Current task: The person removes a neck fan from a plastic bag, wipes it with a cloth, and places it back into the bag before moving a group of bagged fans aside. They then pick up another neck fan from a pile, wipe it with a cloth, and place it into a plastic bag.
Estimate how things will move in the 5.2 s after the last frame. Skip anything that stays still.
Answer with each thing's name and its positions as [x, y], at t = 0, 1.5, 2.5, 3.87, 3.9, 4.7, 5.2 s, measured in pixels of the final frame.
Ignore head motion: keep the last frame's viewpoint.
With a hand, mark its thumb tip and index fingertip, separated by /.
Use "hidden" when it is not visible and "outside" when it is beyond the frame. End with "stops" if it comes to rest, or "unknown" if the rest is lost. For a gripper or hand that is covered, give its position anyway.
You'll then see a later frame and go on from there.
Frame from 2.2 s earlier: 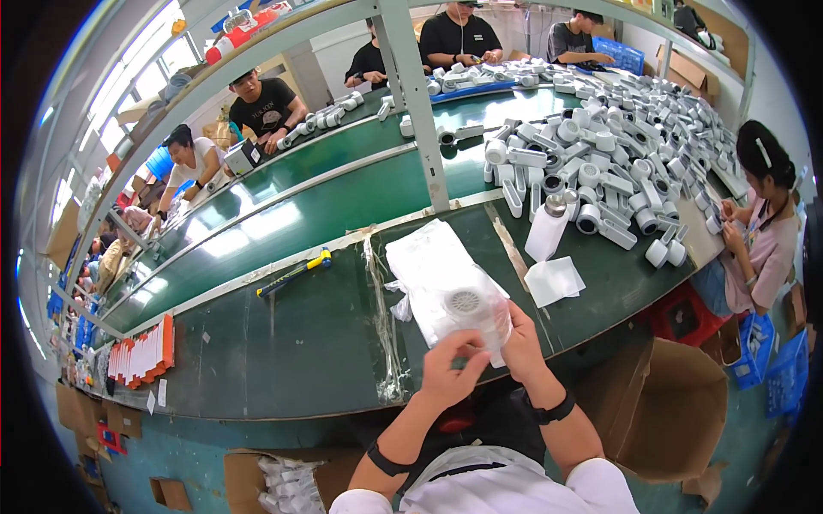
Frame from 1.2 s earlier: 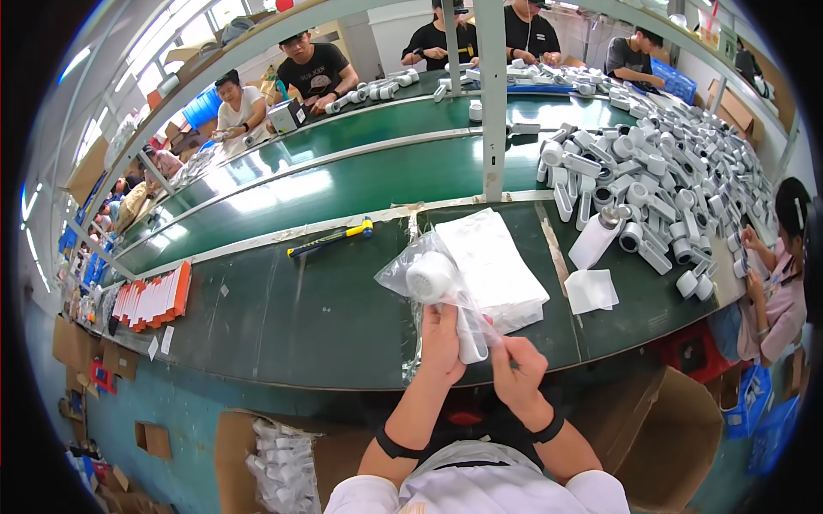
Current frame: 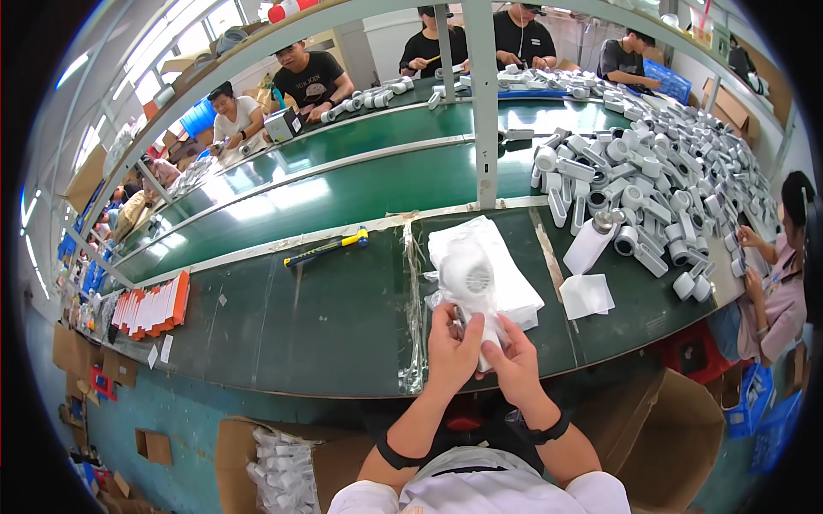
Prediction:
white fan in clear plastic bag: [472, 298] [471, 307] [476, 333] [475, 342] [478, 342] [325, 315] [301, 329]
white handheld fan: hidden hidden hidden [660, 307] [660, 307] [654, 310] [632, 328]
left hand: [479, 316]/[457, 300] [445, 313]/[462, 304] [483, 365]/[465, 317] [484, 363]/[464, 325] [485, 363]/[465, 324] [334, 334]/[293, 305] [385, 336]/[372, 314]
right hand: [488, 341]/[494, 311] [496, 334]/[492, 326] [489, 329]/[497, 292] [578, 302]/[583, 289] [592, 304]/[601, 292] [653, 331]/[664, 306] [619, 340]/[616, 328]

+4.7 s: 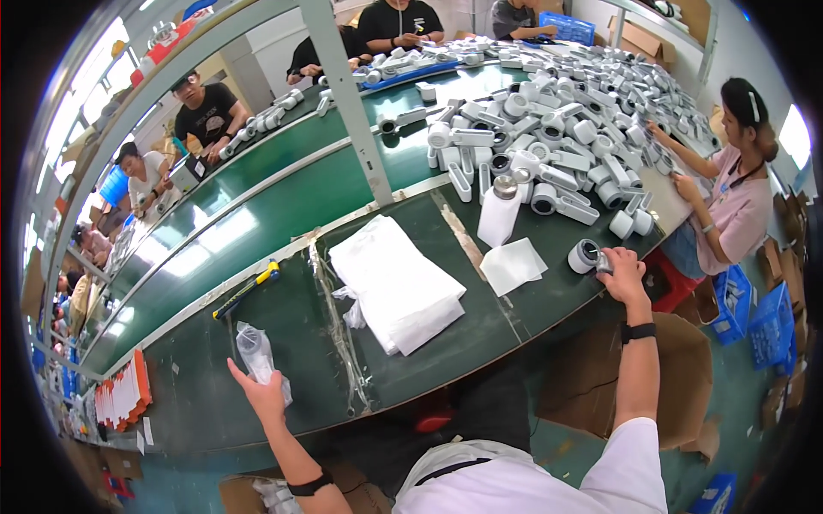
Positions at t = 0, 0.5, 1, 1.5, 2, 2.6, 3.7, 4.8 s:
white fan in clear plastic bag: [260, 360] [238, 382] stops
white handheld fan: [594, 258] [567, 290] [522, 318] [492, 316] [471, 320] [476, 320] [467, 277] [439, 343]
left hand: [275, 375]/[230, 358] [316, 366]/[295, 349] [425, 334]/[420, 330] [418, 324]/[417, 320] [424, 332]/[421, 321] [422, 329]/[417, 316] [421, 313]/[419, 308] [406, 316]/[407, 310]
right hand: [600, 278]/[604, 250] [559, 303]/[553, 291] [510, 340]/[507, 327] [492, 337]/[504, 315] [486, 340]/[497, 310] [470, 347]/[467, 332] [441, 308]/[464, 284] [450, 349]/[440, 302]

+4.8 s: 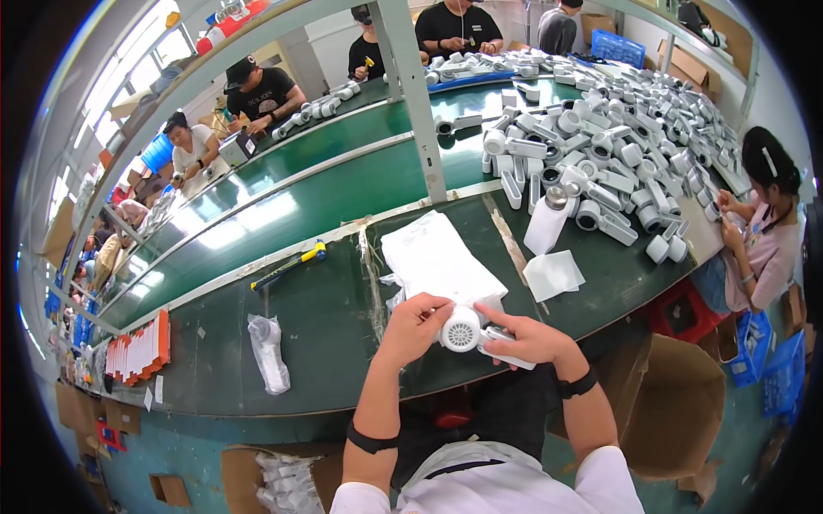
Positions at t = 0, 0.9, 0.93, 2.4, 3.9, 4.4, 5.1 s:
white handheld fan: [478, 337] [471, 319] [472, 319] [480, 305] [390, 322] [397, 321] [384, 346]
clear plastic bag: [458, 303] [456, 306] [456, 306] [475, 312] [397, 328] [401, 328] [383, 345]
left hand: [448, 309]/[449, 304] [461, 320]/[463, 310] [460, 320]/[461, 310] [485, 369]/[482, 363] [379, 339]/[385, 331] [394, 342]/[403, 333] [372, 336]/[402, 327]
right hand: [485, 346]/[480, 301] [478, 339]/[478, 295] [478, 338]/[478, 295] [483, 312]/[503, 285] [432, 355]/[437, 355] [411, 368]/[418, 331] [403, 365]/[395, 361]

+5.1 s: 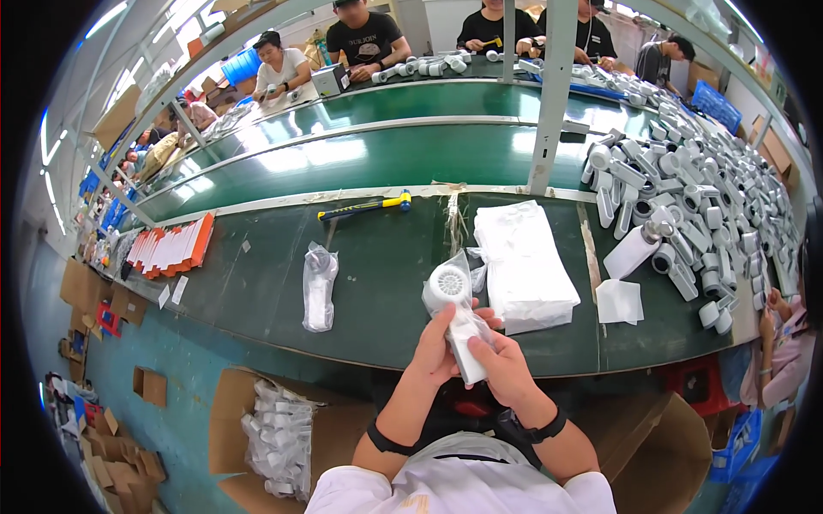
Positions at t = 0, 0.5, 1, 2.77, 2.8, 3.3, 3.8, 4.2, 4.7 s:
white fan in clear plastic bag: [319, 288] [319, 288] [319, 288] [319, 288] [319, 288] [336, 280] [331, 284] stops
white handheld fan: [458, 316] [431, 305] [425, 308] [317, 280] [316, 280] [316, 284] [307, 284] stops
clear plastic bag: [457, 315] [434, 309] [424, 311] [317, 282] [317, 282] [316, 286] [307, 284] stops
left hand: [445, 302]/[474, 303] [422, 300]/[442, 296] [428, 299]/[419, 290] [320, 295]/[305, 284] [322, 296]/[306, 284] [339, 303]/[321, 292] [367, 324]/[349, 306] [395, 335]/[389, 325] [395, 331]/[392, 325]
right hand: [469, 341]/[458, 334] [472, 343]/[485, 318] [464, 349]/[465, 343] [481, 358]/[484, 359] [480, 358]/[483, 359] [479, 359]/[482, 360] [531, 355]/[534, 351] [659, 312]/[673, 302] [665, 299]/[675, 288]

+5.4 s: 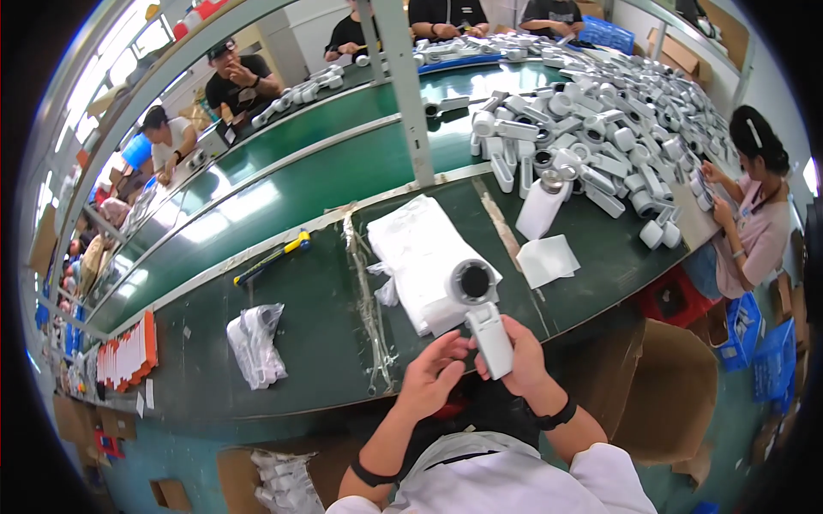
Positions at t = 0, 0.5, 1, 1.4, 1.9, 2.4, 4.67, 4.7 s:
white handheld fan: [480, 312] [422, 328] [445, 335] [437, 343] [441, 342] [432, 349] [416, 327] [418, 328]
white wiping cloth: [548, 261] [541, 259] [461, 305] [441, 314] [457, 309] [497, 297] [545, 297] [549, 295]
left hand: [458, 363]/[458, 334] [431, 345]/[438, 331] [452, 354]/[444, 330] [446, 362]/[431, 330] [448, 364]/[434, 329] [434, 370]/[435, 345] [443, 357]/[404, 323] [444, 357]/[406, 324]
right hand: [512, 317]/[483, 324] [545, 256]/[561, 239] [486, 309]/[482, 296] [460, 320]/[449, 309] [484, 317]/[472, 303] [512, 303]/[503, 293] [557, 300]/[553, 291] [563, 297]/[559, 288]

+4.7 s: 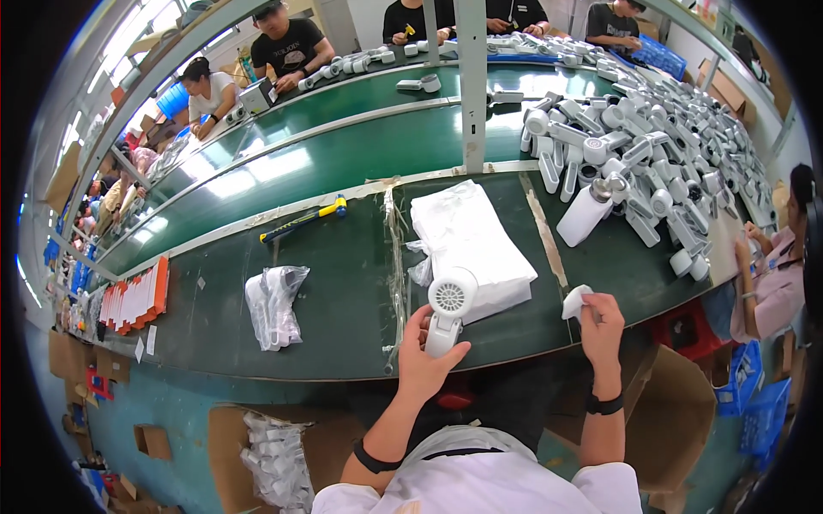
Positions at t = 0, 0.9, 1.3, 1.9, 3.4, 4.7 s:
white handheld fan: [446, 314] [568, 315] [555, 318] [515, 341] [507, 310] [506, 291]
white wiping cloth: [576, 302] [600, 289] stops
clear plastic bag: hidden hidden [481, 266] [485, 269] [483, 277] [497, 286]
left hand: [466, 347]/[432, 308] [492, 319]/[494, 296] [487, 300]/[486, 296] [484, 283]/[485, 278] [472, 291]/[479, 283] [504, 333]/[509, 325]
right hand: [588, 306]/[586, 297] [548, 353]/[555, 324] [539, 348]/[544, 329] [521, 358]/[520, 339] [519, 330]/[516, 293] [509, 314]/[534, 280]

